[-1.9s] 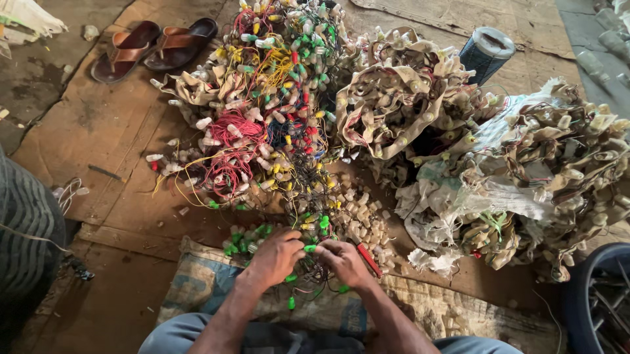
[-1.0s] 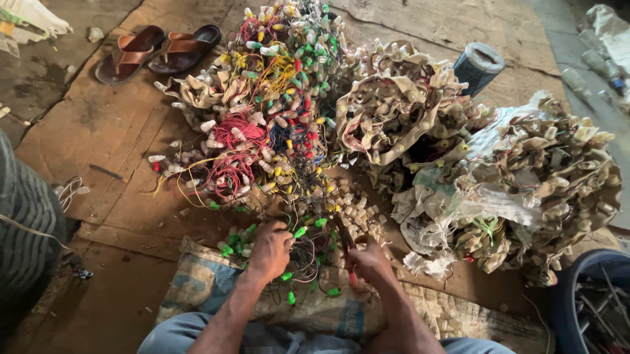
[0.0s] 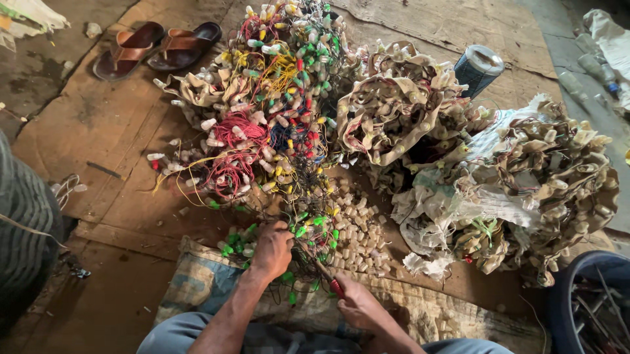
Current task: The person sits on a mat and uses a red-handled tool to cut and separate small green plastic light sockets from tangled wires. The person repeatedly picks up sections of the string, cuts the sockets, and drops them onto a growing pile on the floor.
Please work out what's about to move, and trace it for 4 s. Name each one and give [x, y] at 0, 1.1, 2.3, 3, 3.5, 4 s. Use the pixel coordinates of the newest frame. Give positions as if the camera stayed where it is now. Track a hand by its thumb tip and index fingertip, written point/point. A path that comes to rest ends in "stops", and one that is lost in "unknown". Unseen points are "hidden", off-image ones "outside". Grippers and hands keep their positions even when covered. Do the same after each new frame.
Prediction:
red-handled cutters: [327, 275] [353, 249] [388, 258] stops
string of green light sockets: [289, 248] [292, 250] [291, 242] [295, 245] [292, 248] [287, 235]
left hand: [290, 242]/[292, 237] [293, 243]/[292, 242] [290, 227]/[286, 216] [297, 237]/[297, 218] [312, 246]/[311, 240] [283, 211]/[286, 209]
right hand: [342, 301]/[335, 289] [342, 256]/[341, 266] [325, 260]/[327, 256] [328, 243]/[329, 237] [332, 246]/[330, 231] [291, 278]/[295, 262]

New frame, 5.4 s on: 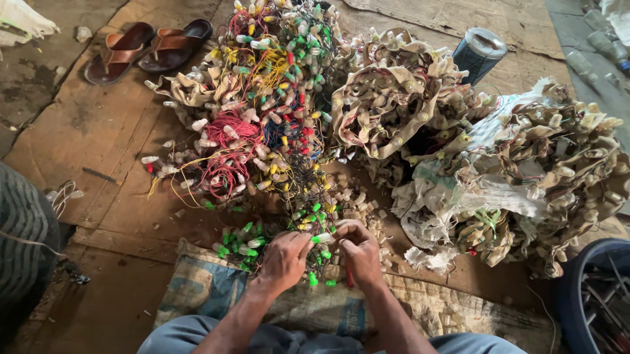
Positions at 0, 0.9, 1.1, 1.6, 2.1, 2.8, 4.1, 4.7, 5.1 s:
red-handled cutters: [349, 275] hidden hidden [344, 256] [348, 245] [308, 251] [337, 248] [346, 250] [345, 278]
string of green light sockets: [285, 244] [284, 242] [283, 243] [282, 242] [287, 243] [283, 242] [281, 244] [267, 241] [266, 251]
left hand: [312, 243]/[309, 239] [316, 251]/[312, 228] [314, 240]/[312, 233] [300, 229]/[301, 222] [289, 223]/[288, 215] [283, 219]/[281, 214] [277, 218]/[277, 216] [207, 209]/[216, 205] [251, 234]/[265, 230]
right hand: [339, 241]/[335, 232] [332, 233]/[326, 230] [332, 235]/[330, 229] [350, 252]/[356, 260] [344, 249]/[346, 255] [315, 267]/[318, 254] [332, 244]/[333, 259] [344, 242]/[358, 233] [277, 251]/[280, 217]

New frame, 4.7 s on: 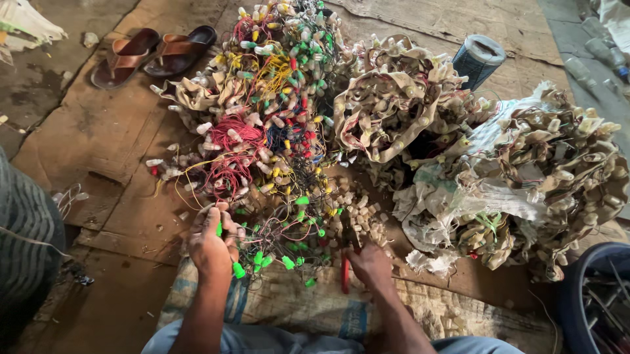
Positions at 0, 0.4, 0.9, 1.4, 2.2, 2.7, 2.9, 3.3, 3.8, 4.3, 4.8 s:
red-handled cutters: [349, 250] [350, 275] stops
string of green light sockets: [271, 242] [270, 252] [260, 218] [286, 231] [275, 239] [273, 230] stops
left hand: [212, 210]/[222, 206] [256, 235]/[270, 231] [237, 229]/[225, 203] [245, 223]/[251, 208] [328, 265]/[342, 258] [321, 253]/[323, 244] [318, 243]/[319, 236] [323, 247]/[319, 243] [318, 242]/[316, 237] stops
right hand: [346, 244]/[360, 235] [280, 252]/[284, 219] [309, 227]/[302, 204] [335, 240]/[338, 225] [341, 227]/[329, 230] [336, 247]/[332, 238] [332, 241]/[326, 243] [334, 234]/[333, 250] [333, 241]/[328, 236] [340, 245]/[338, 239] [341, 233]/[337, 229]

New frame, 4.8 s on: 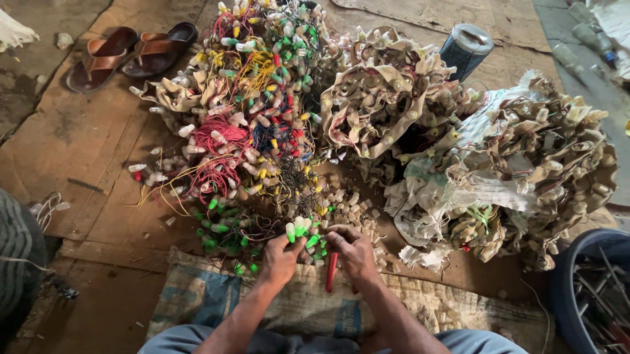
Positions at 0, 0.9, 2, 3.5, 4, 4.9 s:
red-handled cutters: [334, 262] [334, 262] [325, 236] [308, 252] [308, 254] [316, 250]
left hand: [306, 239]/[305, 233] [305, 245]/[301, 250] [280, 215]/[281, 214] [282, 224]/[276, 216] [282, 226]/[277, 217] [284, 222]/[284, 216]
right hand: [331, 234]/[327, 230] [319, 246]/[317, 238] [336, 267]/[329, 252] [322, 280]/[325, 273] [319, 281]/[321, 265] [313, 260]/[315, 263]

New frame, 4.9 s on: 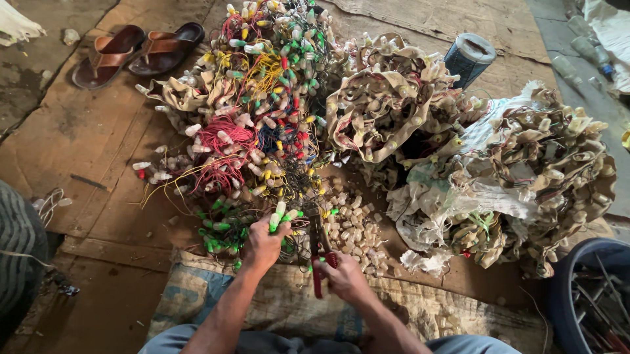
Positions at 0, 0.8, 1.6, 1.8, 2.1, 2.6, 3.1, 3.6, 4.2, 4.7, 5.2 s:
red-handled cutters: [321, 252] [326, 270] [326, 270] [326, 270] [326, 270] [326, 270] [326, 268] [328, 242] [309, 252] [309, 253] [315, 255]
left hand: [288, 223]/[289, 218] [309, 250]/[315, 243] [316, 249]/[313, 245] [317, 249]/[315, 242] [314, 246]/[311, 241] [312, 244]/[311, 244] [292, 227]/[293, 229] [283, 220]/[282, 221] [275, 215]/[272, 216] [282, 223]/[276, 218] [285, 228]/[282, 214]
right hand: [317, 262]/[319, 265] [330, 248]/[326, 239] [341, 249]/[340, 233] [328, 245]/[324, 241] [334, 238]/[329, 241] [329, 240]/[323, 241] [335, 267]/[344, 271] [326, 258]/[324, 262] [315, 273]/[317, 276] [316, 272]/[319, 279] [317, 267]/[323, 275]

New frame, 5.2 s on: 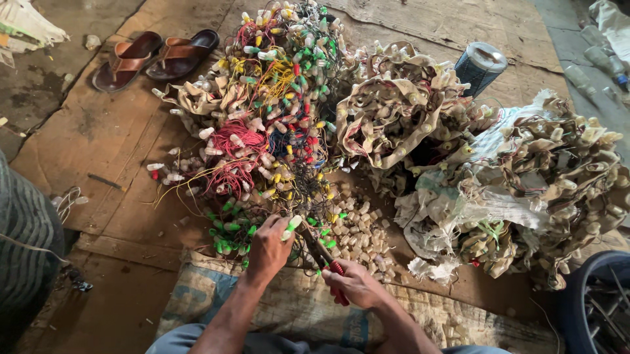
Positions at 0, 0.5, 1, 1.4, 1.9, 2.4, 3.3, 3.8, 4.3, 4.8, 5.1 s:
red-handled cutters: [323, 259] [329, 268] [332, 263] [332, 272] [332, 272] [332, 272] [332, 272] [330, 265] [323, 244] [310, 249] [312, 249]
string of green light sockets: [258, 230] [257, 230] [260, 237] [266, 241] [267, 241] [267, 240] [267, 242] [259, 238] [251, 232] stops
left hand: [293, 231]/[290, 217] [292, 224]/[288, 221] [306, 250]/[306, 238] [316, 264]/[322, 250] [314, 263]/[317, 255] [316, 263]/[317, 255] [323, 261]/[327, 241] [304, 235]/[301, 231] [286, 223]/[282, 218] [278, 219]/[275, 213] [277, 218]/[274, 213]
right hand: [324, 271]/[329, 278] [329, 260]/[324, 274] [335, 270]/[342, 264] [336, 245]/[332, 260] [336, 261]/[332, 250] [345, 255]/[337, 253] [340, 246]/[336, 242] [336, 263]/[346, 270] [327, 276]/[317, 250] [333, 286]/[320, 266] [326, 274]/[320, 261]

